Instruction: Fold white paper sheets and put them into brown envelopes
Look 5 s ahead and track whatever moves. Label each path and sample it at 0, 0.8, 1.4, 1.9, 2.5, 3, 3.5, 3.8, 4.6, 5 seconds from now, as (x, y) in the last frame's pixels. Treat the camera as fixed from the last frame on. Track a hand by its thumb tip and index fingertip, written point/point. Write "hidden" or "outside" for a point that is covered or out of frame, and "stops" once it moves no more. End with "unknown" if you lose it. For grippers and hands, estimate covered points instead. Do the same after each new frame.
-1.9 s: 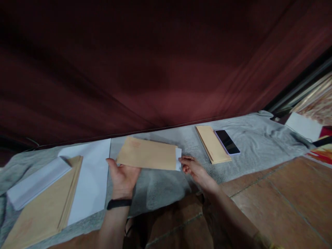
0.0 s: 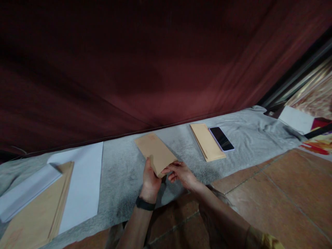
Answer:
brown envelope: (156, 154) (154, 154) (156, 161) (155, 161) (153, 161) (153, 158) stops
left hand: (152, 157)/(158, 154) (159, 170)/(159, 167) (164, 182)/(162, 179) (159, 180)/(151, 169) (155, 181)/(147, 171) (166, 190)/(160, 173) (158, 193)/(165, 181) (153, 194)/(163, 184) (152, 191)/(161, 181) (158, 187)/(160, 175)
right hand: (166, 166)/(165, 170) (173, 160)/(171, 162) (170, 166)/(170, 158) (171, 166)/(170, 157) (175, 168)/(166, 166) (167, 185)/(160, 172) (171, 186)/(163, 177) (171, 186)/(163, 178) (173, 176)/(165, 172) (177, 174)/(165, 173)

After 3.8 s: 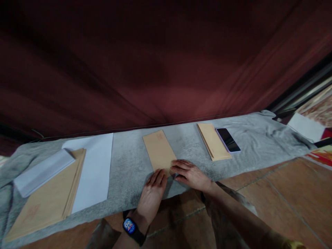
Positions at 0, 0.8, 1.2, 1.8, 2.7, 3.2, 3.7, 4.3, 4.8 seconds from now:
left hand: (159, 186)/(169, 178) (158, 183)/(168, 175) (165, 180)/(167, 169) (162, 177)/(166, 173) (158, 175)/(160, 175) (157, 174)/(158, 173) (157, 174)/(158, 175) (155, 174)/(154, 171) (178, 186)/(176, 169)
right hand: (177, 180)/(170, 171) (179, 171)/(172, 166) (183, 170)/(172, 167) (177, 168)/(174, 168) (178, 166)/(176, 167) (178, 165)/(177, 166) stops

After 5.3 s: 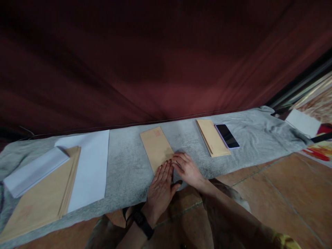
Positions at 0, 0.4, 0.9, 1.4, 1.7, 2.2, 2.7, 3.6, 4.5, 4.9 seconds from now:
left hand: (178, 184)/(173, 166) (174, 185)/(171, 167) (174, 187)/(169, 168) (174, 187)/(168, 169) (174, 187)/(168, 169) (176, 189)/(166, 170) (175, 190)/(164, 171) (159, 174)/(155, 163) (164, 169)/(160, 161) (163, 160)/(165, 157)
right hand: (174, 166)/(170, 162) (170, 182)/(164, 167) (172, 182)/(167, 166) (171, 183)/(167, 167) (171, 183)/(167, 167) (172, 182)/(167, 167) (175, 180)/(171, 164) (175, 177)/(172, 163) (170, 172)/(164, 160) (180, 164)/(173, 151)

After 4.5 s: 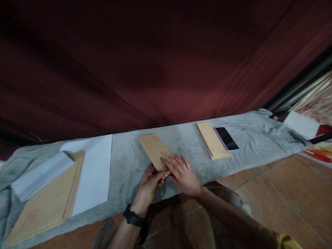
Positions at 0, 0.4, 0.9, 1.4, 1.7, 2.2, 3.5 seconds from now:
brown envelope: (157, 152) (162, 150) (168, 150) (197, 134) (211, 137) (216, 138) (213, 143)
left hand: (166, 171)/(162, 163) (165, 162)/(166, 160) (172, 164)/(170, 158) (180, 163)/(178, 160) (181, 167)/(180, 165) (183, 171)/(184, 169) (123, 175)/(115, 170)
right hand: (172, 175)/(166, 162) (182, 166)/(174, 154) (184, 161)/(180, 160) (200, 151)/(202, 154) (212, 151)/(213, 152) (219, 152)/(220, 153) (184, 166)/(180, 167)

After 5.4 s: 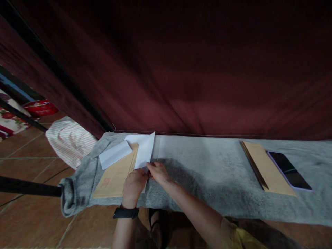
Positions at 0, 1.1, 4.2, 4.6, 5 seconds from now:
white paper sheet: (144, 152) (143, 155) (148, 156) (164, 163) (195, 169)
left hand: (147, 173)/(145, 178) (152, 176)/(144, 174) (140, 175)/(140, 168) (140, 178)/(142, 169) (166, 168)/(163, 161)
right hand: (143, 164)/(143, 170) (150, 169)/(145, 171) (157, 167)/(156, 171) (184, 170)/(182, 171) (214, 178)/(211, 176)

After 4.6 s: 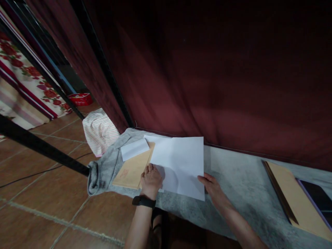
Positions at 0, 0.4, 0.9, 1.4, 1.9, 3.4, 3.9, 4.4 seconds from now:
white paper sheet: (178, 166) (208, 179) (225, 179) (227, 185) (225, 183) (232, 188) (231, 187) (229, 181)
left hand: (154, 175)/(155, 167) (180, 171)/(176, 163) (199, 182)/(195, 170) (214, 215)/(222, 199) (218, 213)/(223, 205) (210, 194)/(205, 203) (210, 191)/(208, 197) (208, 181)/(206, 186)
right hand: (198, 177)/(195, 178) (229, 193)/(226, 191) (244, 197)/(241, 194) (249, 204)/(244, 201) (252, 245)/(235, 208) (270, 232)/(250, 208) (262, 213)/(253, 214) (256, 197)/(253, 205)

